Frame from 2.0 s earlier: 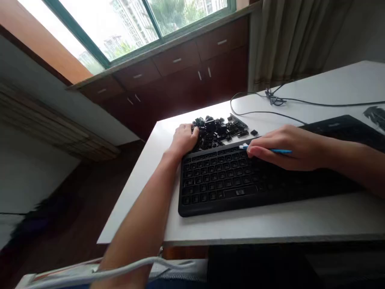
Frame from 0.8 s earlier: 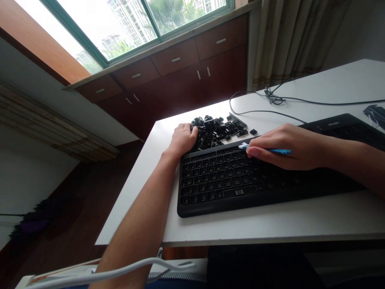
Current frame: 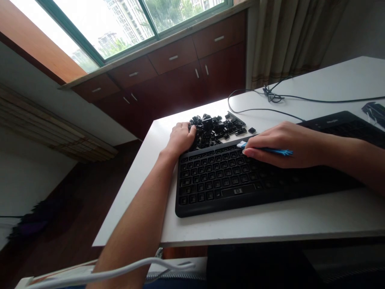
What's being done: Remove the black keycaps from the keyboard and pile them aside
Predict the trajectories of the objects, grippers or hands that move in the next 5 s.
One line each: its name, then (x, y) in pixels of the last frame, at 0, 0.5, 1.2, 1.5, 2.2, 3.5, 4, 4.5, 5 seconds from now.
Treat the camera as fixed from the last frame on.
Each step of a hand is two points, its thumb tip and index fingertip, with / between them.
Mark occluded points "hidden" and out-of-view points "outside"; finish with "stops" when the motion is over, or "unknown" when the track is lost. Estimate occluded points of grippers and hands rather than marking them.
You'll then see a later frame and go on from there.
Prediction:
blue plastic tool with white tip: (265, 149) (265, 149) (266, 149) (265, 149) (265, 149) (267, 126) (267, 127) (270, 116) (268, 118)
right hand: (251, 157)/(263, 158) (251, 157)/(263, 158) (251, 157)/(263, 158) (251, 156)/(262, 159) (251, 155)/(265, 158) (252, 129)/(254, 138) (252, 132)/(254, 142) (258, 117)/(261, 129) (255, 122)/(257, 133)

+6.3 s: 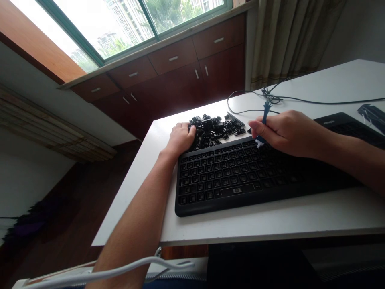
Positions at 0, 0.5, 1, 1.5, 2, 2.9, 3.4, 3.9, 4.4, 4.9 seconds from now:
right hand: (252, 126)/(255, 137) (252, 126)/(256, 137) (250, 128)/(255, 137) (249, 130)/(254, 139) (249, 131)/(255, 141) (249, 132)/(255, 142) (249, 132)/(254, 142) (249, 137)/(253, 140) (248, 140)/(254, 142) (249, 141)/(253, 142)

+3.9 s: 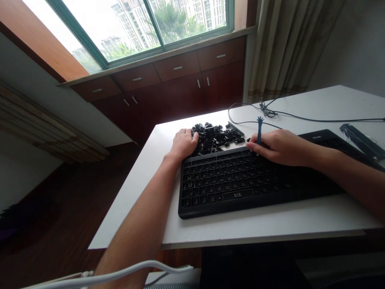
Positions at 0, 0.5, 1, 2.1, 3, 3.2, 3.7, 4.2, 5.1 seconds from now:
blue plastic tool with white tip: (259, 136) (259, 137) (260, 137) (259, 137) (250, 127) (256, 123) (250, 127) (248, 135) (249, 135)
left hand: (197, 133)/(193, 130) (197, 133)/(192, 130) (197, 133)/(192, 130) (197, 132)/(193, 130) (198, 132)/(194, 129) (197, 132)/(194, 130) (197, 132)/(193, 129) (197, 130)/(194, 129) (196, 120)/(195, 134)
right hand: (249, 146)/(252, 148) (248, 149)/(253, 151) (249, 149)/(252, 150) (247, 145)/(255, 153) (240, 135)/(246, 141) (248, 123)/(246, 137) (242, 131)/(245, 139) (240, 138)/(243, 148) (240, 138)/(243, 148)

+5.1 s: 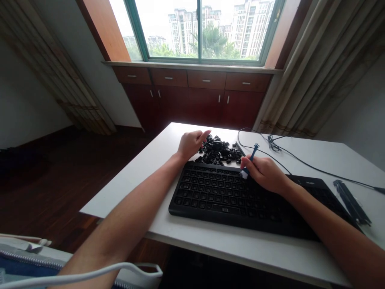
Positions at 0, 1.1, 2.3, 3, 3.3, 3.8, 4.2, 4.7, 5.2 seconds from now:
left hand: (210, 133)/(205, 144) (223, 153)/(211, 160) stops

